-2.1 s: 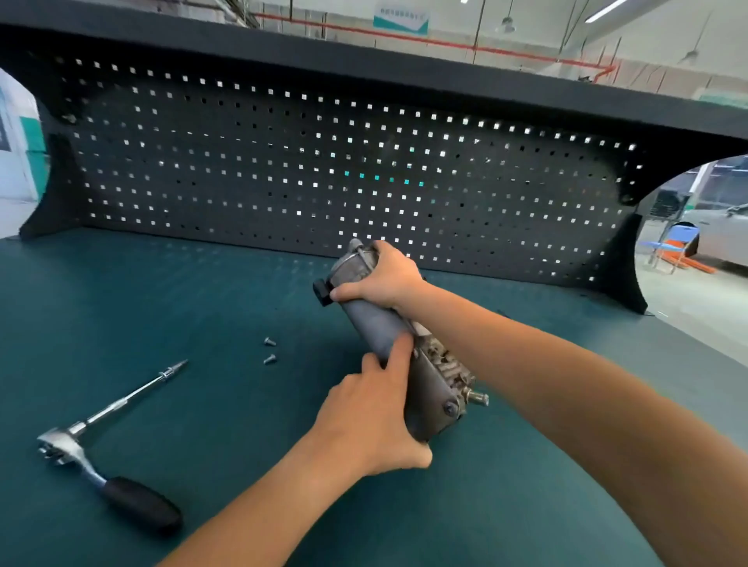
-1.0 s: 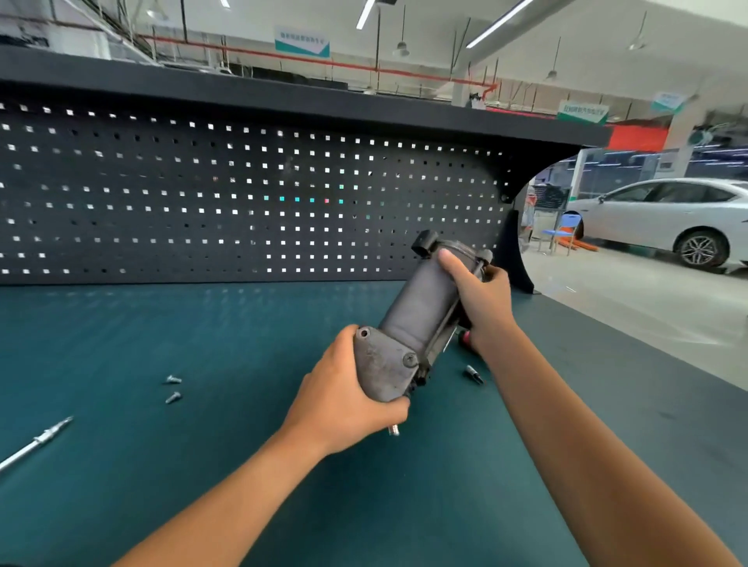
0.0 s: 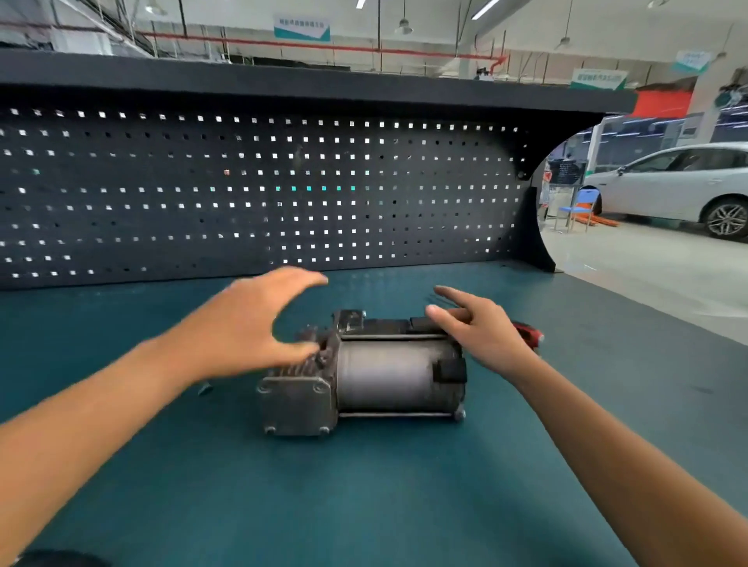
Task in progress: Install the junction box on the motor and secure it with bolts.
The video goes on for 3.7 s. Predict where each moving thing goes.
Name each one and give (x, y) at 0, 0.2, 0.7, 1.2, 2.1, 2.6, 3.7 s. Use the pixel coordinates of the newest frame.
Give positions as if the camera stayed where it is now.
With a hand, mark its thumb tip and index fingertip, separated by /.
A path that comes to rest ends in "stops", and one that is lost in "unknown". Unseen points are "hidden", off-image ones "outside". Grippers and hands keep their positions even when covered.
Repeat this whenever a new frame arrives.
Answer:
black-handled ratchet wrench with extension: (53, 559) (53, 559) (53, 559) (53, 559) (53, 559) (53, 559) outside
small silver bolt: (206, 388) (206, 388) (206, 388) (227, 390) (273, 393) stops
left hand: (332, 362)/(346, 277) (243, 218)/(245, 136) (189, 376)/(193, 356) (211, 379)/(215, 377) (270, 402)/(272, 397) (277, 389)/(262, 368) outside
right hand: (424, 309)/(429, 287) (447, 306)/(430, 312) (423, 319)/(418, 309) (422, 321)/(416, 314) (420, 319)/(417, 325) (424, 314)/(421, 313) (425, 315)/(430, 288)

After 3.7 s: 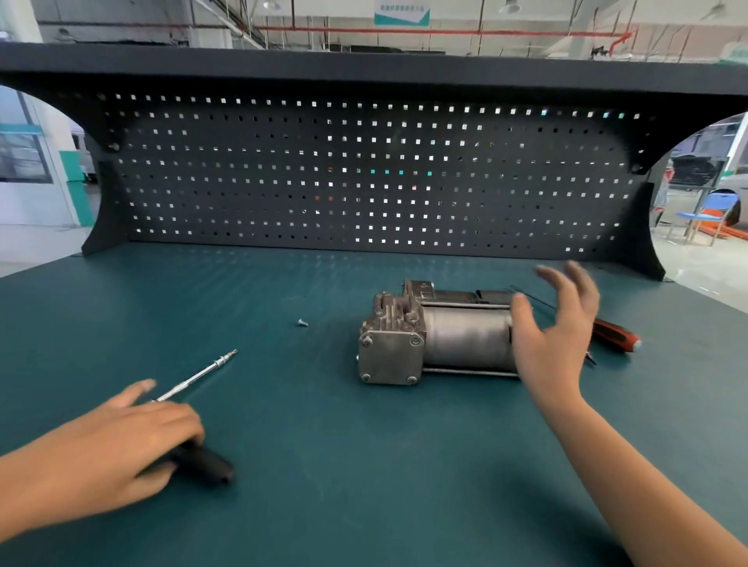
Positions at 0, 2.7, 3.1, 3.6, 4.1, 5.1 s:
black-handled ratchet wrench with extension: (169, 447) (337, 453) (329, 444) (384, 432) (335, 408) (397, 460)
left hand: (155, 474)/(193, 449) (303, 364)/(320, 400) (376, 432)/(384, 389) (380, 405)/(370, 343) (346, 398)/(353, 394) (366, 403)/(355, 339)
right hand: (517, 295)/(525, 270) (353, 344)/(353, 372) (356, 338)/(346, 374) (342, 345)/(357, 373) (345, 339)/(338, 371) (341, 342)/(339, 367)

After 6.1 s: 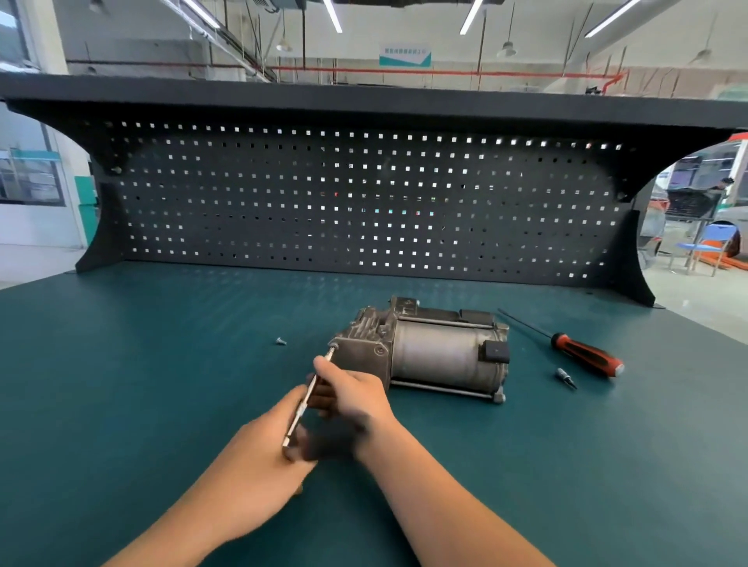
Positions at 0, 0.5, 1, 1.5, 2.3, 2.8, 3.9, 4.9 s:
black-handled ratchet wrench with extension: (306, 447) (309, 482) (202, 429) (332, 442) (287, 413) (317, 459) (249, 406) (261, 390)
left hand: (322, 412)/(323, 381) (296, 420)/(290, 381) (291, 395)/(306, 390) (322, 407)/(327, 378) (330, 407)/(337, 390) (291, 421)/(313, 348) (315, 397)/(329, 391) (297, 409)/(317, 387)
right hand: (307, 361)/(308, 379) (315, 358)/(308, 380) (314, 357)/(303, 377) (310, 359)/(313, 379) (309, 359)/(307, 375) (316, 354)/(309, 376) (309, 355)/(306, 370) (320, 349)/(312, 367)

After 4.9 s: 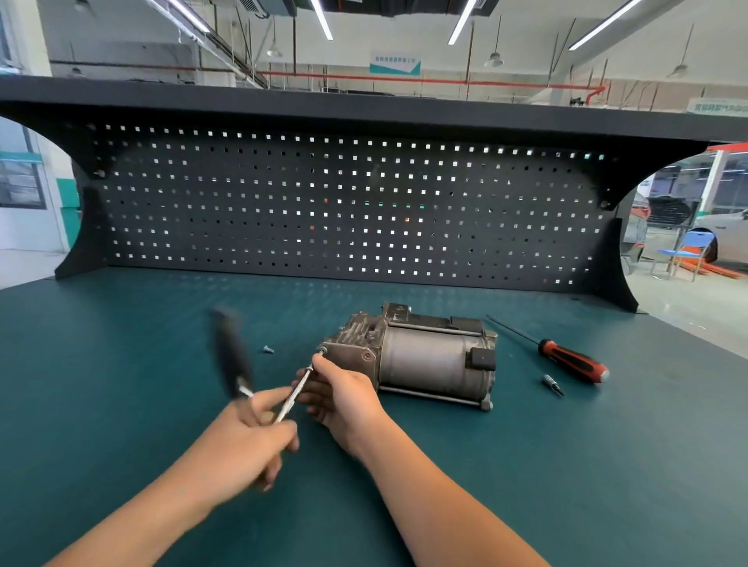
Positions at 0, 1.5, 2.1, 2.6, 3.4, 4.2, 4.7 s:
black-handled ratchet wrench with extension: (245, 401) (207, 425) (265, 412) (223, 396) (87, 371) (103, 370) (107, 370)
small silver bolt: (268, 350) (268, 350) (268, 350) (268, 350) hidden (374, 355) (372, 360)
left hand: (283, 420)/(303, 397) (297, 401)/(311, 378) (293, 429)/(332, 398) (297, 424)/(335, 377) (164, 355)/(170, 344) (182, 355)/(190, 344) (185, 357)/(194, 348)
right hand: (307, 358)/(299, 377) (304, 351)/(292, 378) (300, 357)/(288, 380) (310, 353)/(292, 378) (258, 343)/(278, 347) (376, 361)/(375, 352) (376, 366)/(373, 360)

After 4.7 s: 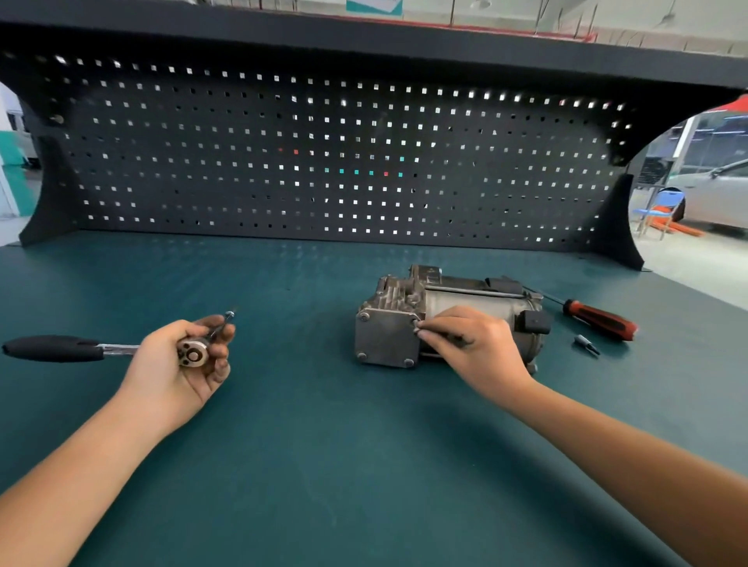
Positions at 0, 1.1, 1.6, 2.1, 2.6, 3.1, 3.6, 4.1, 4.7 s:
black-handled ratchet wrench with extension: (124, 350) (158, 345) (195, 357) (298, 395) (293, 399) (426, 433) (322, 384) (352, 404) (431, 457)
left hand: (209, 330)/(220, 320) (236, 346)/(258, 337) (260, 371)/(287, 357) (381, 429)/(399, 398) (383, 419)/(399, 390) (404, 404)/(431, 348) (415, 400)/(425, 405) (429, 391)/(435, 379) (414, 402)/(428, 337)
right hand: (422, 334)/(418, 327) (411, 314)/(419, 322) (415, 349)/(436, 350) (411, 335)/(400, 343) (399, 332)/(388, 336) (386, 326)/(388, 355) (397, 327)/(385, 358) (391, 336)/(392, 357) (388, 333)/(392, 361)

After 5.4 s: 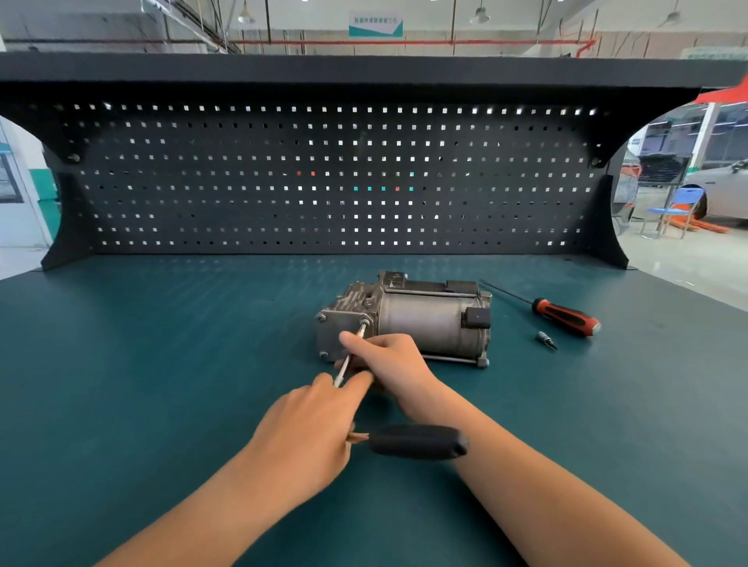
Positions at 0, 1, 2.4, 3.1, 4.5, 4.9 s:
black-handled ratchet wrench with extension: (362, 437) (337, 402) (364, 435) (366, 450) (367, 445) (243, 387)
left hand: (352, 396)/(375, 351) (354, 382)/(354, 349) (342, 388)/(336, 347) (347, 403)/(355, 327) (340, 389)/(350, 318) (327, 360)/(338, 356)
right hand: (339, 334)/(342, 362) (339, 335)/(343, 351) (340, 329)/(340, 351) (336, 331)/(335, 354) (336, 329)/(338, 353) (338, 327)/(332, 348)

